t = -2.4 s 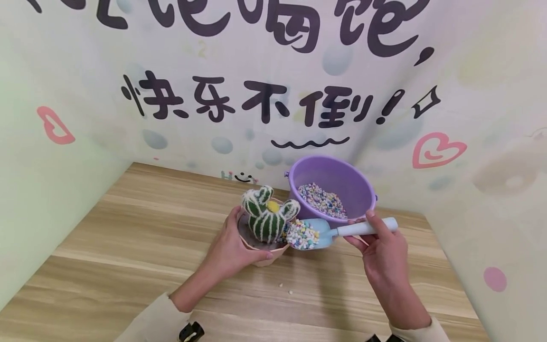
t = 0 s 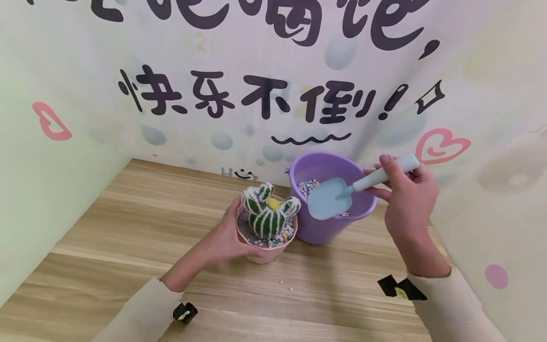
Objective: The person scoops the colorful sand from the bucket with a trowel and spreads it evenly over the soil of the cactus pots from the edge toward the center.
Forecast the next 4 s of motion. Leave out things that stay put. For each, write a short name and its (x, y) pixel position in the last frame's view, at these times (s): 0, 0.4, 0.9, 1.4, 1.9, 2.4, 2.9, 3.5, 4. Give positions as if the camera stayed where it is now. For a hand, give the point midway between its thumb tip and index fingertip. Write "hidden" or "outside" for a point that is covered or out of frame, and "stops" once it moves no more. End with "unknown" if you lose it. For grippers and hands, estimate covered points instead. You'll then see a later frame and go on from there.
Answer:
light blue trowel: (354, 187) (364, 175) (353, 170) (341, 178) (340, 179) (340, 171) (334, 171) (332, 172) (331, 176)
right hand: (383, 159) (394, 144) (372, 142) (351, 150) (355, 152) (362, 147) (351, 150) (348, 152) (343, 156)

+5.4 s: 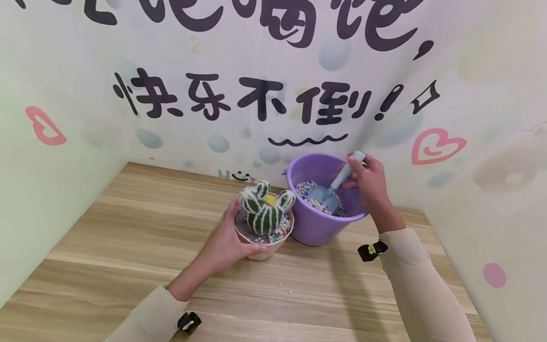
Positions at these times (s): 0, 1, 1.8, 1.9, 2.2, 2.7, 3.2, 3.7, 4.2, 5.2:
light blue trowel: (334, 186) (332, 187) (331, 183) (332, 181) (333, 179) (339, 176) (348, 178) (352, 184) (349, 193) (337, 213)
right hand: (346, 157) (349, 159) (353, 157) (355, 156) (358, 155) (368, 153) (379, 156) (387, 163) (385, 173) (378, 197)

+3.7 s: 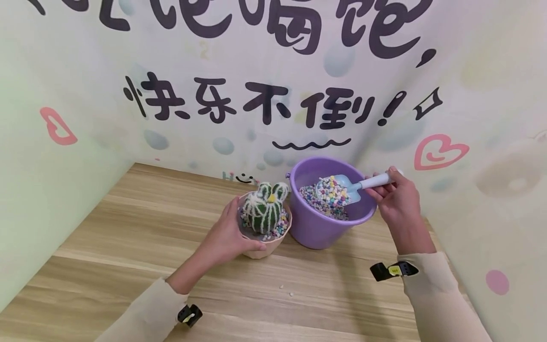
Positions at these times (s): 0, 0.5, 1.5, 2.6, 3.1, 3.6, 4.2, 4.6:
light blue trowel: (355, 187) (352, 196) (340, 216) (325, 230) (321, 230) stops
right hand: (390, 167) (387, 177) (380, 201) (367, 216) (360, 220) (356, 220) (356, 215) (358, 213)

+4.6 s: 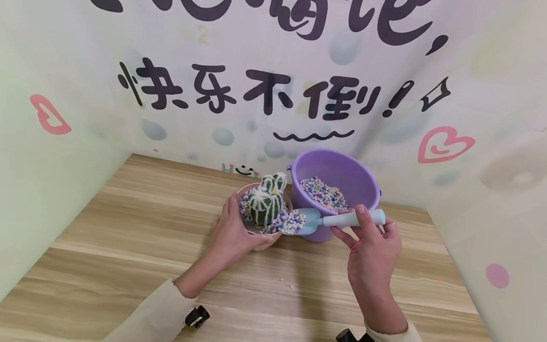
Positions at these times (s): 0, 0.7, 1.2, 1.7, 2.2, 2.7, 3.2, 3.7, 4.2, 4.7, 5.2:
light blue trowel: (324, 221) (325, 220) (315, 221) (313, 215) (321, 209) (315, 208) (314, 204) (328, 192) (350, 172) (354, 162) (358, 159)
right hand: (362, 208) (360, 203) (348, 202) (350, 191) (354, 184) (349, 182) (347, 174) (359, 161) (388, 141) (387, 132) (380, 129)

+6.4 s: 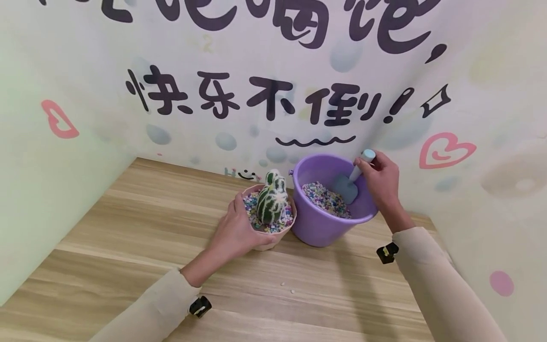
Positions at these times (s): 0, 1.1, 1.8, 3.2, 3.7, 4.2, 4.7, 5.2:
light blue trowel: (352, 178) (346, 180) (344, 186) (343, 190) (342, 188) (340, 183) (345, 178) (352, 176)
right hand: (357, 157) (349, 162) (349, 163) (350, 161) (352, 159) (356, 156) (368, 153) (380, 153)

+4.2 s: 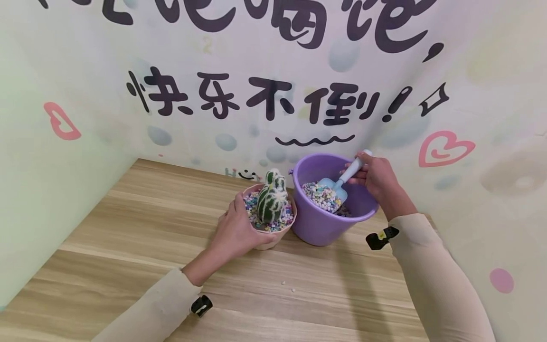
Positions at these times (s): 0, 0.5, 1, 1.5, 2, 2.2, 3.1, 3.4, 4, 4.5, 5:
light blue trowel: (339, 182) (345, 177) (351, 175) (355, 180) (356, 192) (353, 194) (349, 211) (344, 216) (336, 224) (331, 229) (328, 229)
right hand: (355, 155) (368, 152) (379, 152) (385, 160) (392, 172) (390, 176) (390, 196) (386, 202) (379, 210) (372, 217) (367, 220)

